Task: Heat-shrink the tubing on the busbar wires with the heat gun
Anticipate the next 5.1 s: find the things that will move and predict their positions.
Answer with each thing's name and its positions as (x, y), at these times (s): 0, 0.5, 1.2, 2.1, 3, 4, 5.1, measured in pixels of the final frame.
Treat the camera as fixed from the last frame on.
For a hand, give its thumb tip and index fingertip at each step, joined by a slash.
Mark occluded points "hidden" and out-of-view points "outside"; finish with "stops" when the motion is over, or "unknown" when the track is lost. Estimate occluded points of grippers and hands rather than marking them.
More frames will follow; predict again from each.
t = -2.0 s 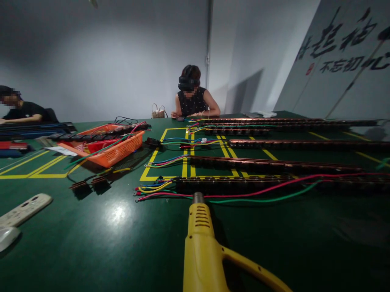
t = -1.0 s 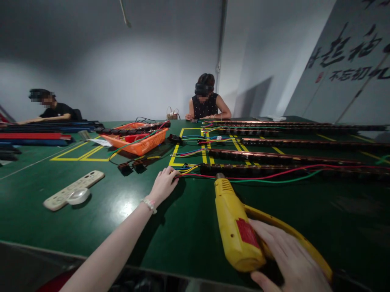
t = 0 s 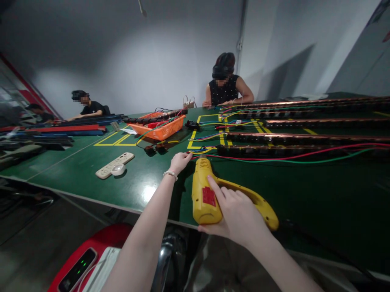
yellow heat gun: (210, 193) (200, 194) (242, 197) (195, 197) (256, 198) (190, 200) (243, 200)
right hand: (199, 230)/(210, 177) (192, 233)/(202, 179) (265, 217)/(263, 193) (211, 216)/(221, 202) (287, 220)/(295, 210) (207, 218)/(217, 204) (268, 226)/(274, 210)

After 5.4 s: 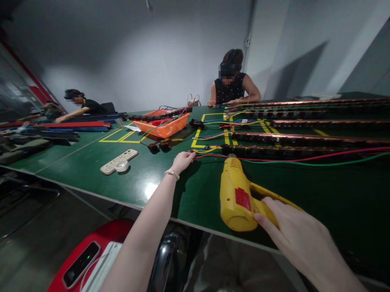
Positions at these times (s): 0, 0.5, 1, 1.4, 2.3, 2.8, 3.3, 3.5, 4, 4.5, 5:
yellow heat gun: (240, 196) (206, 193) (201, 194) (221, 197) (238, 194) (199, 194) (202, 197) (214, 198) (250, 198) (229, 194) (202, 195)
right hand: (256, 211)/(263, 206) (219, 201)/(229, 206) (201, 224)/(222, 202) (228, 230)/(246, 203) (240, 221)/(263, 207) (198, 223)/(220, 201) (206, 229)/(224, 200) (222, 229)/(238, 202) (283, 223)/(288, 205) (254, 219)/(261, 204) (217, 220)/(226, 200)

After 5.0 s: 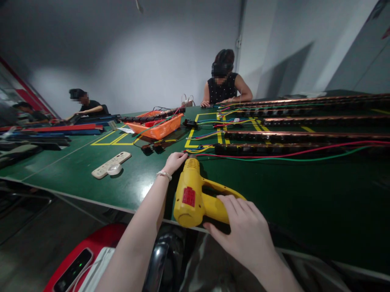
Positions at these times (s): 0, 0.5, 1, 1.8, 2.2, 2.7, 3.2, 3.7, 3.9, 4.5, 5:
yellow heat gun: (193, 195) (191, 191) (218, 190) (232, 193) (204, 190) (195, 193) (218, 194) (250, 196) (244, 196) (195, 193) (202, 193)
right hand: (208, 219)/(217, 198) (177, 228)/(192, 173) (208, 222)/(220, 174) (219, 221)/(236, 176) (192, 220)/(207, 176) (185, 225)/(197, 179) (211, 231)/(218, 178) (240, 223)/(254, 178) (232, 220)/(246, 178) (184, 231)/(197, 178) (191, 228)/(202, 177)

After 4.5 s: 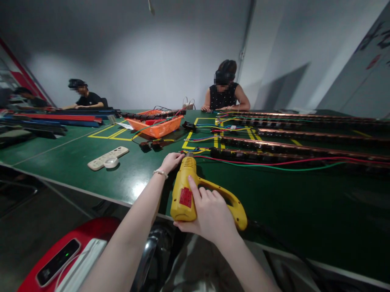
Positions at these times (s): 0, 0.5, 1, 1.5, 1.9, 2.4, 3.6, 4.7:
yellow heat gun: (189, 191) (196, 191) (234, 194) (223, 193) (191, 191) (181, 192) (226, 194) (187, 191)
right hand: (175, 224)/(192, 177) (183, 222)/(197, 177) (225, 218)/(236, 178) (209, 214)/(229, 178) (175, 221)/(195, 177) (164, 228)/(184, 179) (212, 219)/(232, 180) (169, 222)/(191, 177)

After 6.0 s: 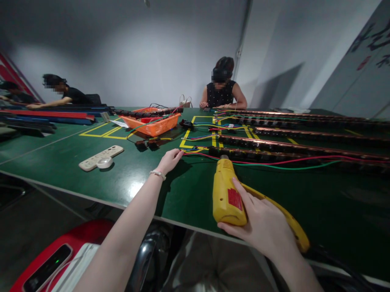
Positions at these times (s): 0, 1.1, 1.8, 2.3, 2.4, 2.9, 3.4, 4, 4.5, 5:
yellow heat gun: (232, 195) (190, 188) (193, 191) (229, 191) (236, 193) (228, 192) (196, 189) (182, 194) (200, 194) (233, 196)
right hand: (220, 219)/(234, 178) (174, 219)/(195, 175) (181, 221)/(195, 176) (218, 217)/(232, 176) (224, 217)/(238, 177) (213, 214)/(235, 179) (183, 214)/(203, 176) (165, 229)/(185, 180) (187, 227)/(202, 177) (220, 222)/(236, 179)

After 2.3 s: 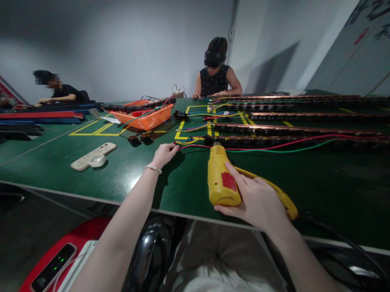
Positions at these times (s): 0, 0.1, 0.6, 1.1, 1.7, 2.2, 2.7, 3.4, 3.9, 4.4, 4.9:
yellow heat gun: (226, 178) (233, 180) (225, 180) (193, 180) (178, 186) (196, 184) (229, 183) (201, 183) (182, 185) (193, 185) (225, 182)
left hand: (180, 147)/(178, 152) (182, 149)/(181, 151) (183, 147)/(180, 152) (181, 144)/(179, 153) (179, 143)/(179, 150) (178, 143)/(175, 153) (176, 140)/(173, 150) (173, 138)/(173, 147) stops
right hand: (216, 205)/(228, 163) (222, 204)/(235, 164) (211, 202)/(232, 166) (181, 205)/(198, 166) (164, 221)/(181, 171) (185, 217)/(198, 167) (218, 209)/(232, 167) (188, 212)/(206, 168) (168, 221)/(183, 170) (182, 224)/(194, 168) (216, 211)/(227, 166)

